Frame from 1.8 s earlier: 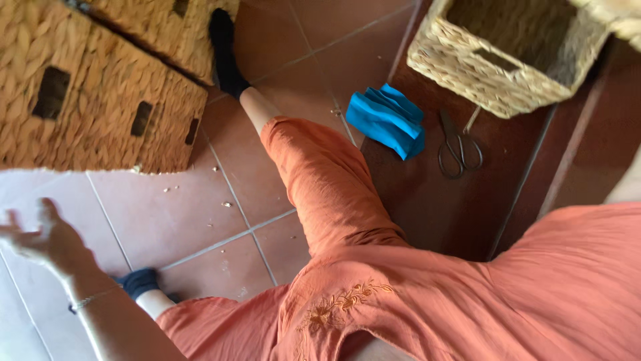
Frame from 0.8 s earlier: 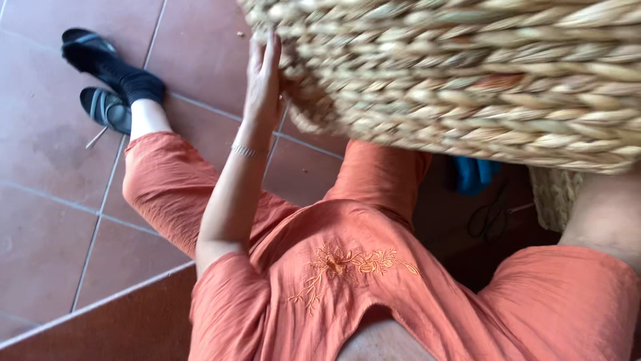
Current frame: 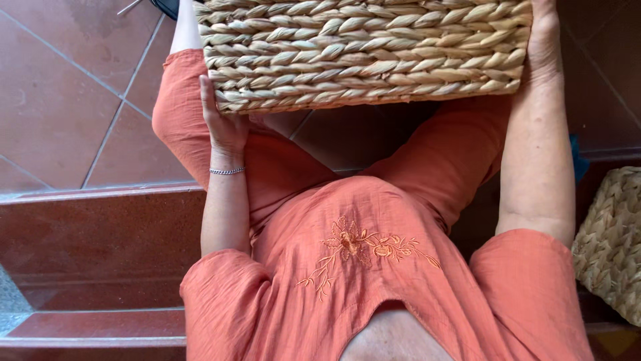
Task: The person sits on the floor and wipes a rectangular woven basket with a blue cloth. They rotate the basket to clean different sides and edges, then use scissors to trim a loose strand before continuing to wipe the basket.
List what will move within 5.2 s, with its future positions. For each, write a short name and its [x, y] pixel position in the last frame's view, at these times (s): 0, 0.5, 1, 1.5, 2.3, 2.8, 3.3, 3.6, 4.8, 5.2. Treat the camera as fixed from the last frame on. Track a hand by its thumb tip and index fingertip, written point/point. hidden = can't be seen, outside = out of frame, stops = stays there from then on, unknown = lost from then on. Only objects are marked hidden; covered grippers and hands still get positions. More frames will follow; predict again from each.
rectangular woven basket: [366, 50] [354, 82] [305, 41] [321, 15] [345, 22] [352, 7] [295, 17] [304, 13] [390, 44] [381, 0]
blue cloth: [578, 157] [578, 157] [578, 157] [539, 198] [523, 199] [557, 71] outside outside hidden outside
left hand: [200, 81]/[224, 57] [219, 114]/[229, 97] [216, 108]/[224, 96] [219, 108]/[225, 88] [243, 100]/[203, 68] [470, 208]/[519, 122] [280, 103]/[256, 56] [514, 181]/[584, 78] [259, 70]/[251, 49] [250, 38]/[245, 15]
right hand: outside/[504, 6] [494, 36]/[492, 61] [513, 146]/[559, 136] [490, 189]/[519, 194] [504, 190]/[518, 196] [581, 78]/[600, 66] [445, 5]/outside outside unknown

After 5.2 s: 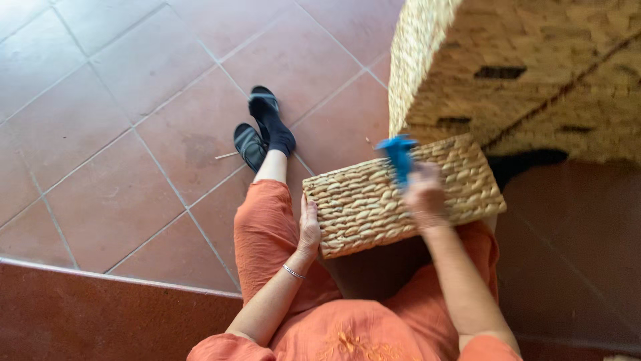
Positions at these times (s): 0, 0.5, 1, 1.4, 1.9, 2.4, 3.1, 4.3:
rectangular woven basket: [403, 196] [395, 189] [378, 185] [395, 192] [400, 193] [401, 197] [398, 196] [381, 219]
blue cloth: [399, 157] [320, 194] [484, 150] [323, 204] [398, 167] [485, 150] [494, 169] [304, 245]
left hand: [311, 199]/[309, 186] [308, 190]/[309, 178] [313, 189]/[310, 180] [305, 199]/[307, 185] [306, 202]/[310, 189] [309, 202]/[312, 187] [310, 203]/[309, 191] [293, 222]/[300, 209]
right hand: [412, 181]/[410, 167] [336, 211]/[344, 191] [456, 168]/[476, 163] [341, 226]/[341, 201] [389, 192]/[397, 195] [470, 163]/[484, 165] [473, 182]/[487, 182] [330, 261]/[330, 240]

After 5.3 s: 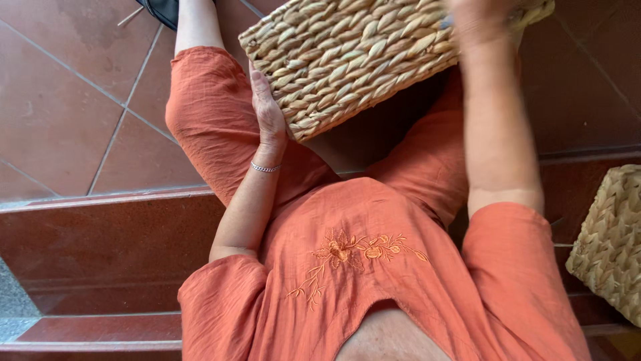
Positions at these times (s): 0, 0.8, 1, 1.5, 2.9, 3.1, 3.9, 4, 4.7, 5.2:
rectangular woven basket: [386, 50] [382, 52] [383, 52] [371, 45] [356, 42] [337, 39] [340, 40] [345, 42] [325, 56] [329, 48]
blue cloth: hidden hidden hidden outside [300, 70] [303, 47] outside outside outside outside
left hand: [254, 76]/[253, 51] [257, 78]/[255, 52] [250, 79]/[252, 52] [248, 78]/[251, 57] [209, 48]/[238, 45] [241, 54]/[261, 66] [243, 80]/[263, 104] [240, 74]/[259, 103] [237, 66]/[261, 68] outside

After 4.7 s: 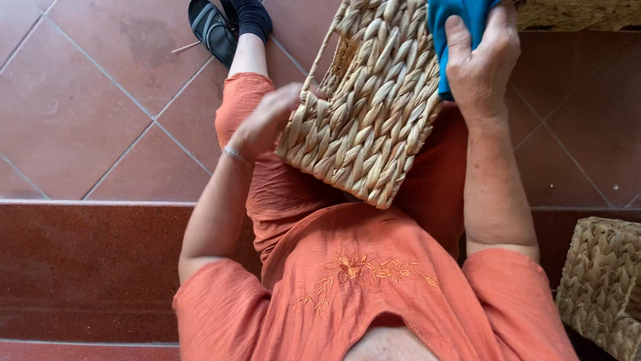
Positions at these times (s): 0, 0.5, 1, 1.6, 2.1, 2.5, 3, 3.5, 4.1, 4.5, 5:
rectangular woven basket: [371, 100] [368, 97] [369, 92] [371, 103] [361, 107] [368, 103] [366, 110] [367, 89] [382, 49] [375, 62] [363, 69]
blue cloth: [459, 30] [448, 23] [330, 162] [343, 123] [354, 142] [364, 157] [365, 85] outside [338, 110] outside outside
left hand: [302, 97]/[315, 103] [346, 30]/[351, 45] [329, 26]/[340, 38] [318, 33]/[329, 47] [316, 34]/[336, 37] [319, 34]/[338, 22] [318, 32]/[333, 37] [321, 57]/[333, 51] [301, 68]/[318, 70] [298, 66]/[312, 67] [287, 66]/[301, 67]
right hand: [459, 22]/outside [441, 37]/[467, 22] [358, 178]/[360, 149] [357, 151]/[370, 142] unknown

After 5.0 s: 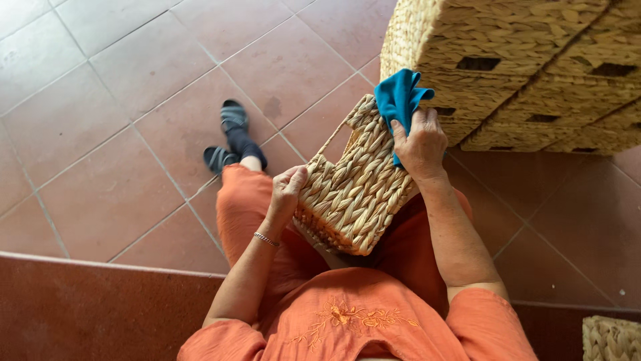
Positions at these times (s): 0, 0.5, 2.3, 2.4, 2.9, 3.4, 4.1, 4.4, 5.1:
rectangular woven basket: [361, 175] [365, 167] [358, 186] [357, 186] [344, 186] [329, 175] [325, 180] [352, 176] [393, 180]
blue cloth: [401, 100] [314, 198] [441, 160] [437, 156] [429, 137] [352, 148] [410, 147] [456, 151] [323, 200]
left hand: [303, 170]/[314, 172] [294, 170]/[303, 179] [282, 181]/[290, 189] [283, 181]/[290, 186] [288, 164]/[291, 177] [249, 172]/[260, 182] [262, 151]/[265, 159] [269, 159]/[274, 166] [310, 172]/[314, 185]
right hand: [393, 122]/[413, 113] [332, 212]/[345, 202] [431, 133]/[431, 136] [431, 133]/[426, 135] [435, 144]/[428, 142] [358, 170]/[369, 158] [413, 136]/[406, 139] [456, 142]/[455, 142] [342, 212]/[342, 199]

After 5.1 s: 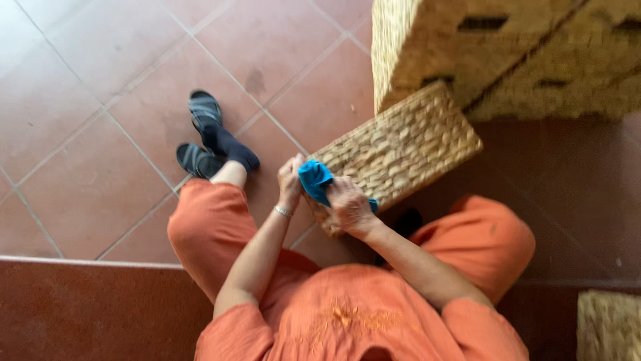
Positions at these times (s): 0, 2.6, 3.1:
rectangular woven basket: [391, 155] [379, 183] [382, 168]
blue cloth: [317, 180] [416, 162] [400, 133]
left hand: [301, 150]/[307, 164] [294, 161]/[291, 181] [295, 150]/[297, 166]
right hand: [337, 192]/[336, 178] [420, 161]/[429, 151] [399, 145]/[409, 149]

